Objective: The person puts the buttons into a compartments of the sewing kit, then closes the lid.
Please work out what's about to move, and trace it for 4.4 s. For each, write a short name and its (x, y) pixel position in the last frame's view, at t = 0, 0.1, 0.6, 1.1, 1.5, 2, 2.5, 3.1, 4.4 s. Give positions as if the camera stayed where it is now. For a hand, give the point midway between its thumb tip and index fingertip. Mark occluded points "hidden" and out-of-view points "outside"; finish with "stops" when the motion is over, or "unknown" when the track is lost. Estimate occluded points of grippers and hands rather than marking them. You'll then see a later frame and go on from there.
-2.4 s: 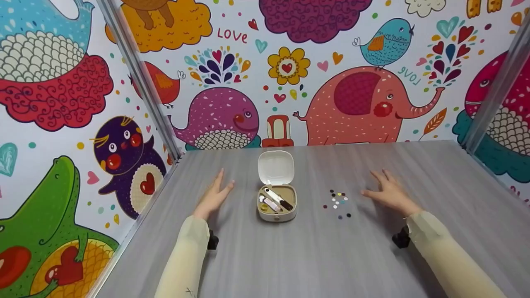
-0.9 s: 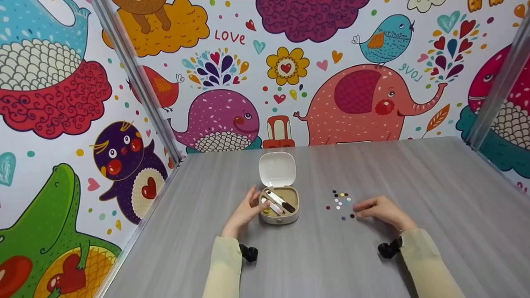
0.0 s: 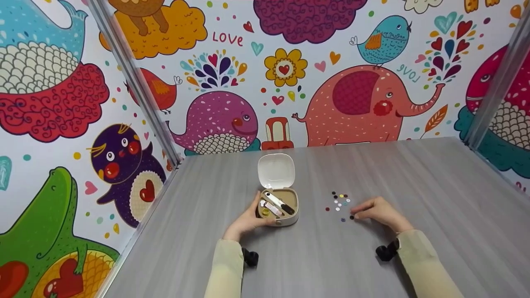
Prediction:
black button: (352, 217) (352, 217) (351, 218) (351, 216) (351, 217) (352, 218) (354, 218) (354, 219) (347, 204)
right hand: (352, 218) (351, 218) (350, 219) (351, 220) (350, 221) (349, 222) (354, 224) (355, 222) (348, 207)

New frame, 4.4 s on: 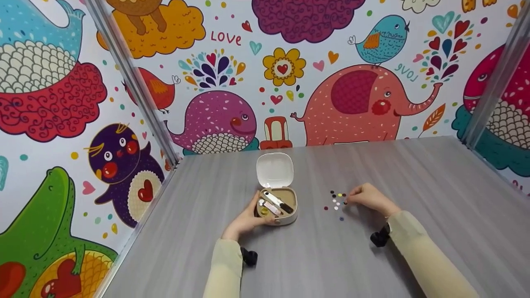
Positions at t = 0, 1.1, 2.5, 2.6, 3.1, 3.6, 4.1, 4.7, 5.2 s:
black button: (345, 203) (319, 197) (293, 202) stops
right hand: (346, 206) (320, 200) (295, 204) (294, 204) (293, 204) (291, 204) (308, 195) (339, 197) (347, 203)

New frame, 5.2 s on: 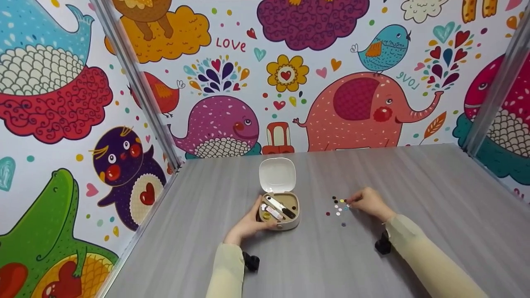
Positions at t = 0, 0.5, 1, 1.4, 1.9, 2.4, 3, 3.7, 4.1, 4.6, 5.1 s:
pale pink button: (349, 204) (349, 205) (347, 204) (346, 201) (338, 194) (321, 196) (305, 199) (294, 201) (291, 203) stops
right hand: (349, 209) (349, 210) (347, 209) (346, 206) (342, 199) (325, 200) (307, 202) (294, 205) (291, 208) (290, 208) (308, 196)

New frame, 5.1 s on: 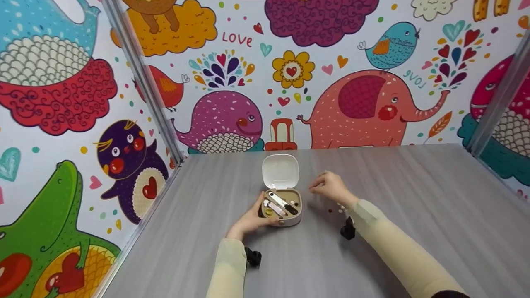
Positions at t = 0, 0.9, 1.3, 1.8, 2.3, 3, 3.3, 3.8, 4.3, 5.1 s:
dark brown button: hidden (349, 199) (348, 198) (348, 198) (348, 198) (351, 195) (349, 193) (336, 196) (318, 196) (301, 198)
right hand: (311, 194) (347, 199) (349, 201) (348, 202) (349, 203) (351, 198) (351, 196) (337, 199) (319, 198) (301, 200)

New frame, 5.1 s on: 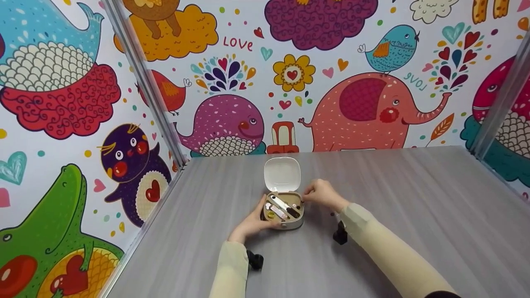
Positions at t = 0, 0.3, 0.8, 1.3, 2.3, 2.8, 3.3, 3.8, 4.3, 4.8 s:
right hand: (302, 203) (300, 203) (299, 205) (297, 207) (339, 199) (345, 203) (345, 204) (345, 205) (351, 204) (352, 198)

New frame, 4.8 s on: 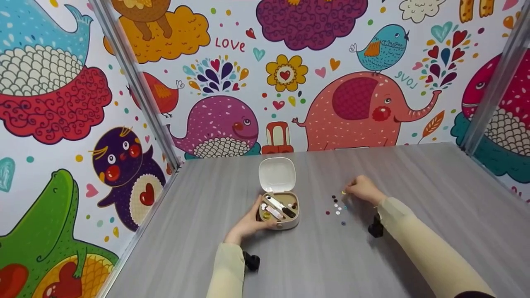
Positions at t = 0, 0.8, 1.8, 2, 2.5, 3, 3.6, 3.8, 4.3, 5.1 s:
yellow button: (343, 193) (334, 190) (299, 194) (295, 196) (291, 199) stops
right hand: (347, 196) (338, 195) (301, 196) (297, 198) (293, 202) (292, 204) (305, 198) (317, 199) (339, 206) (345, 211)

